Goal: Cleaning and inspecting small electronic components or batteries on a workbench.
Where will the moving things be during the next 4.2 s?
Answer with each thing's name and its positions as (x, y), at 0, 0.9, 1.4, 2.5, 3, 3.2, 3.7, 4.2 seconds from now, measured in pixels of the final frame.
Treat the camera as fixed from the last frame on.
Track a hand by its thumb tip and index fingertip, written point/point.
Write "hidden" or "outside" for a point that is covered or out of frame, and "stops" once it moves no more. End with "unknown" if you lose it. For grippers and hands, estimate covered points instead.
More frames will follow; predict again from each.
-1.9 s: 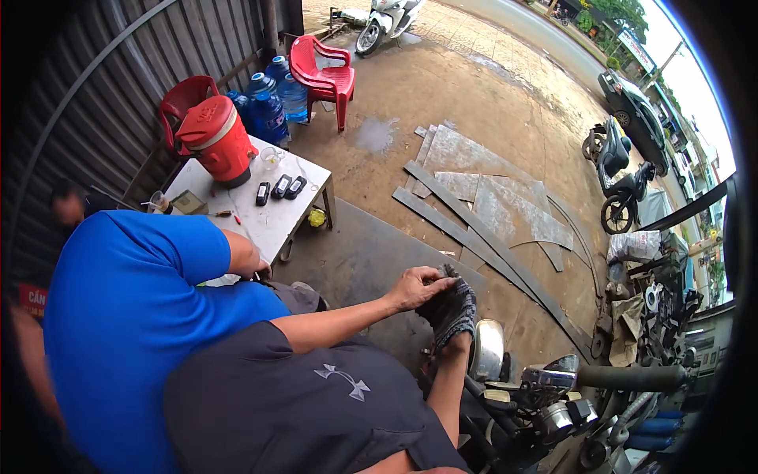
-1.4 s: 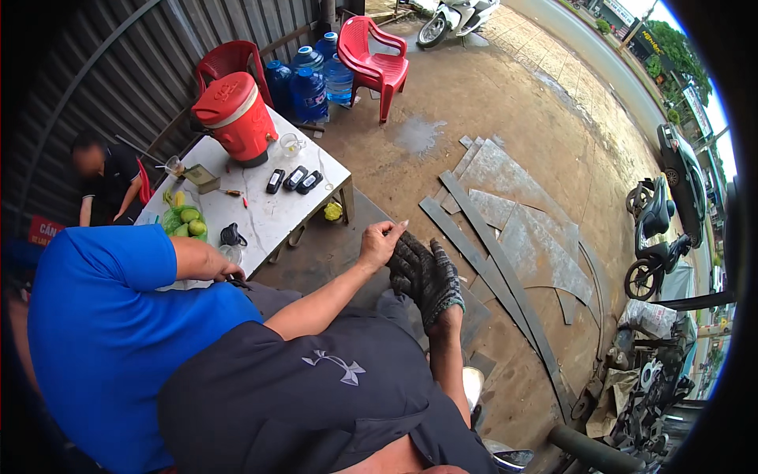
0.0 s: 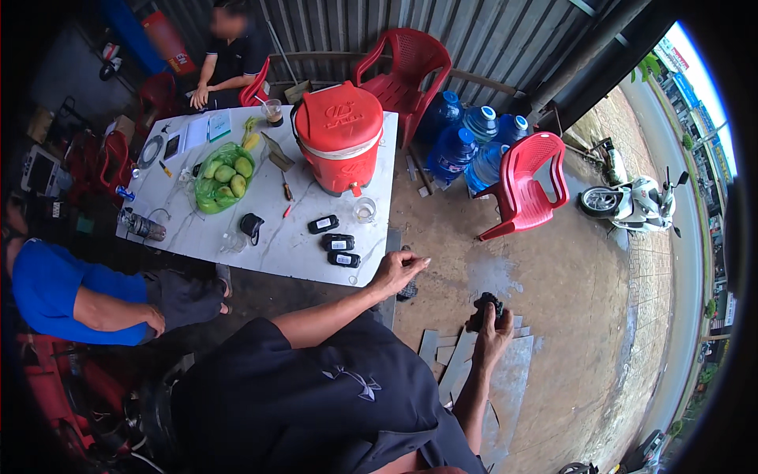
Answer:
dark knit work gloves: (484, 312) (412, 268) (427, 293) (422, 299) (464, 267) (467, 257) (424, 277) (412, 270)
red plastic armchair: (526, 190) (526, 190) (526, 190) (494, 196) (481, 200) (481, 199) (476, 215) (463, 253)
left hand: (427, 261)/(423, 267) (409, 271)/(402, 268) (431, 305)/(417, 302) (436, 304)/(432, 307) (474, 271)/(472, 276) (473, 261)/(473, 265) (429, 280)/(431, 280) (420, 271)/(413, 271)
right hand: (491, 306)/(489, 309) (447, 231)/(438, 231) (503, 225)/(512, 227) (450, 208)/(453, 200) (466, 215)/(453, 203) (468, 206)/(456, 197) (476, 196)/(469, 188) (458, 196)/(467, 194)

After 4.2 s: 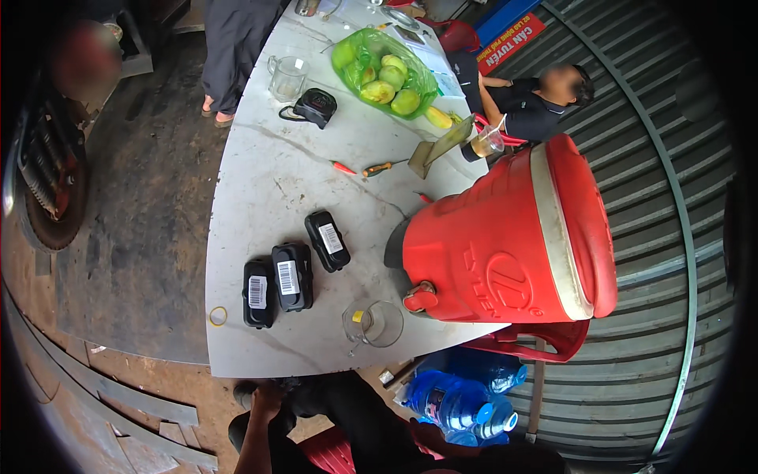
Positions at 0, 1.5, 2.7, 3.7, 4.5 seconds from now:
dark knit work gloves: (284, 386) (294, 435) (298, 436) (287, 383) (321, 406)
red plastic armchair: (329, 450) (419, 436) (419, 436) (329, 442) (389, 434)
left hand: (285, 398)/(283, 388) (269, 363)/(267, 360) (274, 361)/(269, 354) (283, 378)/(278, 368) (274, 357)/(265, 341)
right hand: (411, 425)/(415, 433) (419, 440)/(414, 433) (421, 448)/(417, 444) (409, 432)/(409, 428) (392, 435)/(394, 433)

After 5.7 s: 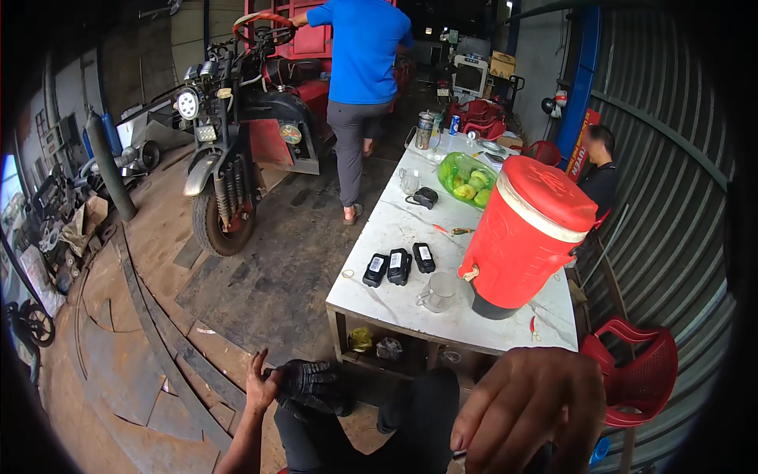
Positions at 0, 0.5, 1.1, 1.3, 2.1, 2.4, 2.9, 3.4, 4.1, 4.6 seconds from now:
dark knit work gloves: (308, 386) (278, 373) stops
left hand: (282, 371)/(267, 351) (336, 332)/(325, 321) (356, 354)/(351, 347) (359, 365)/(354, 358) (360, 363)/(361, 354) (354, 366)/(354, 357) (353, 365)/(354, 354) (349, 369)/(350, 362) (357, 367)/(353, 350) (355, 359)/(354, 352)
right hand: outside (416, 357)/(376, 341) (379, 377)/(375, 375) (376, 376)/(373, 373) (343, 346)/(347, 343) (337, 351)/(342, 348) (338, 352)/(343, 348) (334, 357)/(339, 351) (366, 368)/(369, 368) (381, 369)/(383, 369)

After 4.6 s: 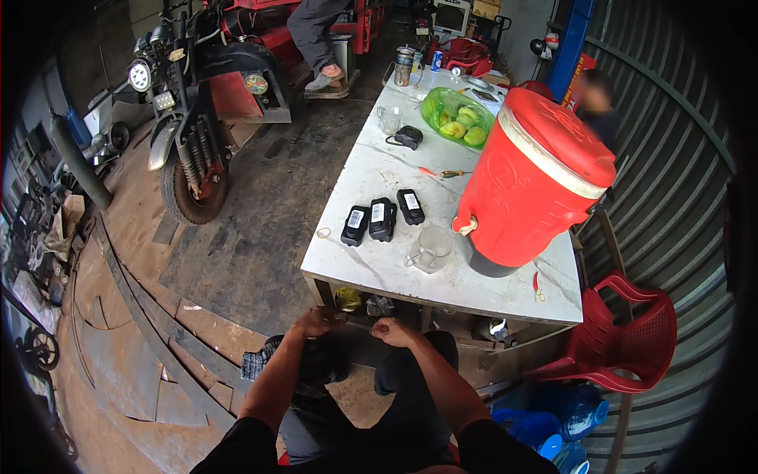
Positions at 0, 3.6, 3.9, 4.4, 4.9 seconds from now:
left hand: (341, 325)/(339, 316) (540, 364)/(600, 351) (536, 367)/(593, 348) (536, 372)/(599, 342) (544, 353)/(599, 316)
right hand: (369, 332)/(372, 332) (388, 326)/(388, 326) stops

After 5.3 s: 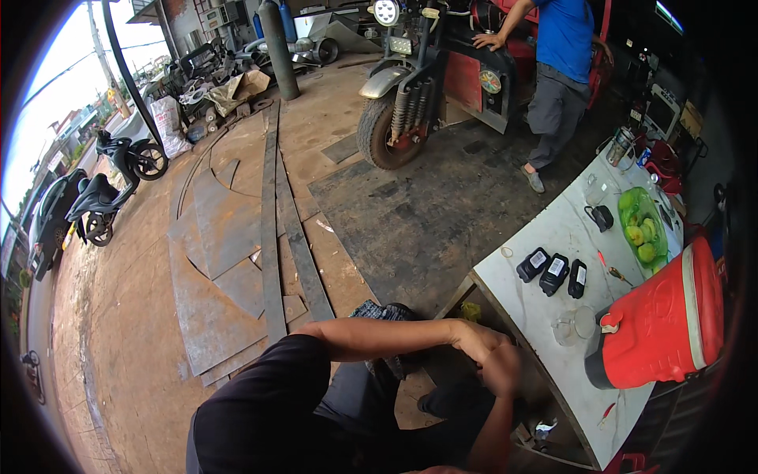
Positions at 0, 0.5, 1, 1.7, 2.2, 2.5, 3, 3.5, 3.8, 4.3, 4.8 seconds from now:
left hand: (504, 386)/(509, 387) (445, 354)/(450, 346) (449, 348)/(453, 336) (441, 346)/(457, 329) (439, 347)/(453, 329) (437, 349)/(445, 333) (436, 349)/(445, 334) (437, 354)/(445, 335) (444, 354)/(452, 336) stops
right hand: (483, 355)/(481, 355) (476, 349)/(472, 347) (454, 325)/(458, 325) (453, 321)/(458, 325) (448, 320)/(454, 325) stops

